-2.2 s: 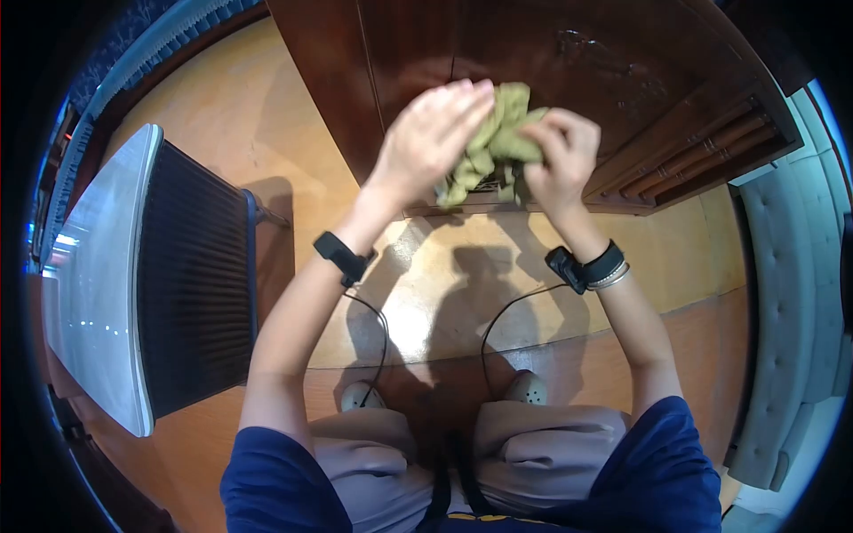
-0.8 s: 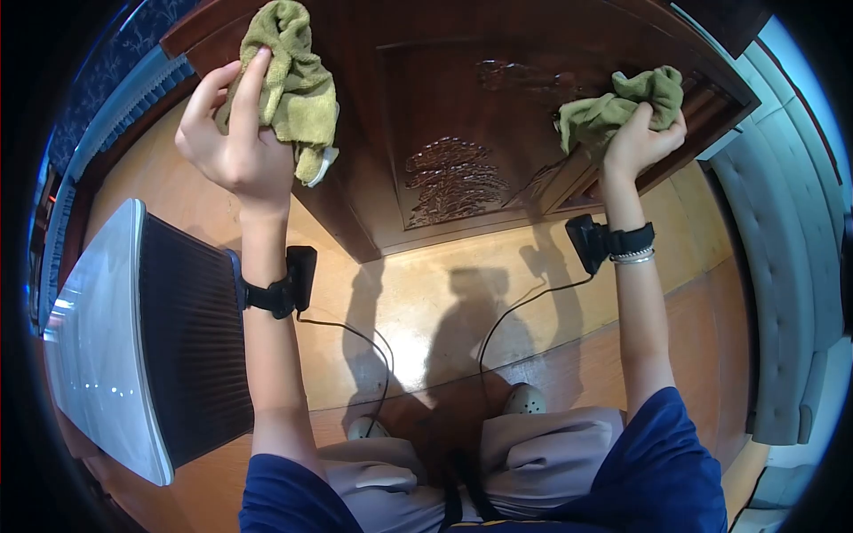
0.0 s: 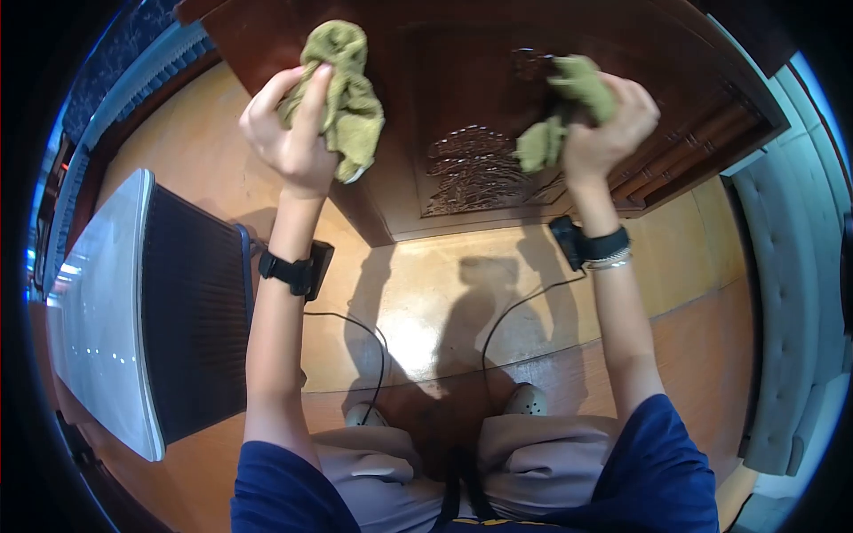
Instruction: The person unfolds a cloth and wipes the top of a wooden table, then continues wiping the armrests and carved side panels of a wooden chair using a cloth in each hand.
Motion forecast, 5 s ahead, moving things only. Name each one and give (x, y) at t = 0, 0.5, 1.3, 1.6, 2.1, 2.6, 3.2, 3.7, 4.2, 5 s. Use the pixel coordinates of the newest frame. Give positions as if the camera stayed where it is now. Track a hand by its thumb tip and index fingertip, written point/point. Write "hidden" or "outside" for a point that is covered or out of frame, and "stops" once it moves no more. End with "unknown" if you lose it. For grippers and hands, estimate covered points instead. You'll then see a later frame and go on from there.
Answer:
yellow-green cloth: (341, 100) (495, 154) (405, 257) (399, 262) (383, 253) (391, 251) (343, 123) (279, 167) (274, 124) (244, 100)
olive green cloth: (570, 104) (602, 118) (563, 222) (450, 230) (472, 231) (514, 227) (443, 186) (518, 21) (491, 100) (619, 104)
left hand: (331, 96)/(323, 66) (480, 163)/(500, 151) (391, 240)/(403, 232) (379, 248)/(396, 244) (359, 235)/(375, 229) (372, 232)/(391, 229) (294, 121)/(313, 99) (227, 67)/(215, 34) (263, 124)/(269, 93) (255, 118)/(230, 87)
right hand: (588, 103)/(597, 74) (615, 103)/(648, 104) (582, 227)/(580, 222) (457, 232)/(450, 226) (476, 238)/(476, 232) (523, 222)/(516, 217) (465, 151)/(443, 152) (525, 54)/(540, 10) (460, 135)/(460, 101) (605, 102)/(628, 77)

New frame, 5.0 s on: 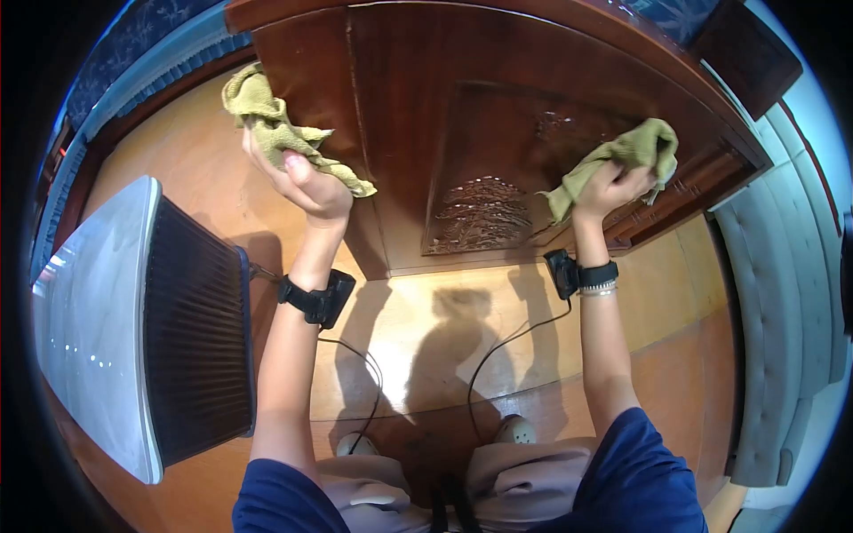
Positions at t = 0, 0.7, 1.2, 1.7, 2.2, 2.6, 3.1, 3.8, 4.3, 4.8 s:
yellow-green cloth: (277, 127) (280, 130) (283, 131) (296, 144) (295, 141) (285, 126) (286, 125) (290, 138) (315, 186) (284, 103)
olive green cloth: (620, 160) (471, 147) (492, 216) (474, 205) (471, 240) (422, 201) (426, 102) (433, 247) (450, 164) (646, 154)
left hand: (289, 149)/(261, 109) (294, 149)/(267, 109) (293, 147)/(268, 107) (294, 146)/(274, 108) (301, 143)/(267, 105) (307, 138)/(261, 108) (304, 140)/(264, 107) (308, 149)/(276, 124) (317, 192)/(308, 162) (332, 149)/(296, 99)
right hand: (607, 158)/(630, 135) (438, 181)/(430, 158) (490, 236)/(483, 227) (465, 232)/(455, 218) (471, 262)/(457, 251) (454, 203)/(421, 174) (426, 146)/(428, 121) (441, 261)/(431, 254) (504, 174)/(495, 149) (671, 137)/(684, 132)

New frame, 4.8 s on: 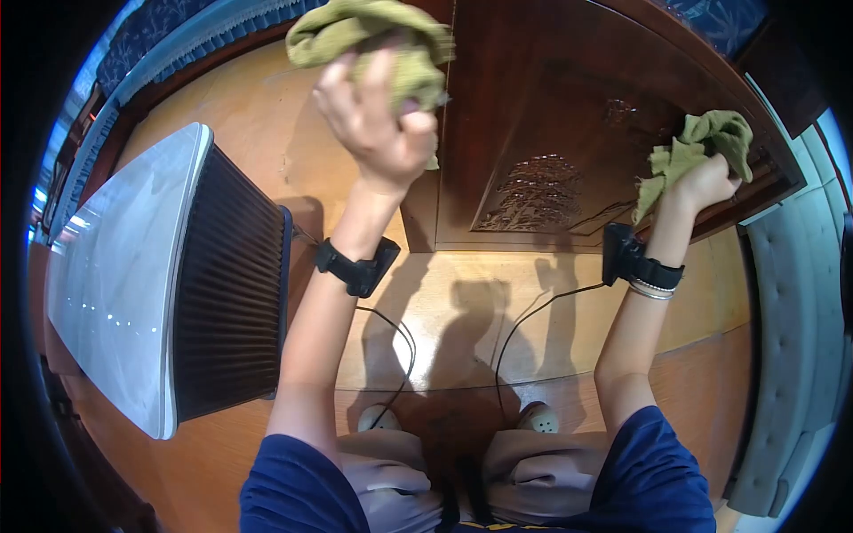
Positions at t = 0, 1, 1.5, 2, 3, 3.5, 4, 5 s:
yellow-green cloth: (380, 51) (462, 217) (511, 145) (480, 224) (497, 214) (481, 219) (432, 126) (430, 134)
olive green cloth: (696, 153) (540, 217) (591, 152) (549, 214) (544, 236) (542, 239) (523, 208) (559, 183)
left hand: (423, 101)/(391, 49) (452, 241)/(460, 234) (512, 183)/(523, 168) (481, 249)/(493, 235) (487, 250)/(513, 222) (466, 245)/(490, 227) (409, 154)/(448, 126) (427, 154)/(458, 143)
right hand: (719, 140)/(731, 137) (538, 237)/(527, 224) (578, 166)/(606, 142) (545, 228)/(540, 219) (543, 252)/(543, 249) (541, 255)/(538, 247) (519, 226)/(513, 192) (550, 193)/(543, 176)

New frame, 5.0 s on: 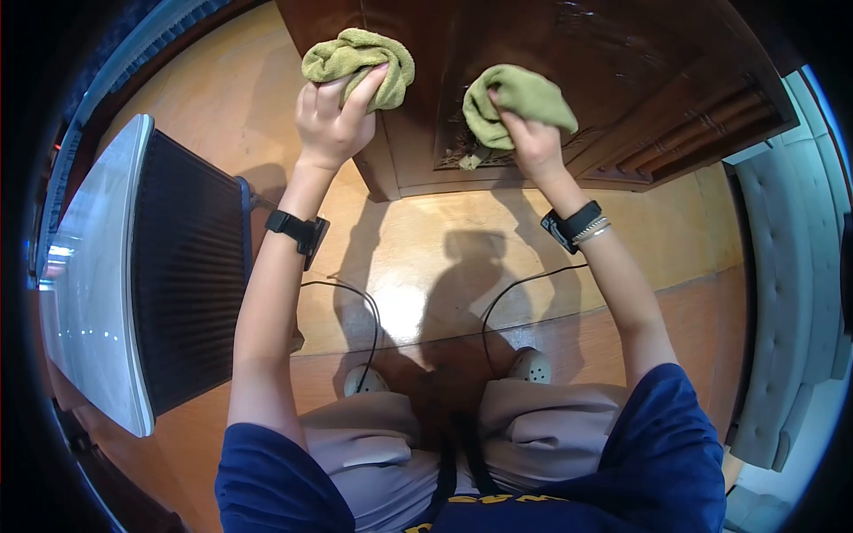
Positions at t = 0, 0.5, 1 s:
olive green cloth: (517, 104) (502, 132) (524, 178)
right hand: (508, 116)/(497, 97) (483, 148)/(478, 132) (518, 192)/(510, 183)

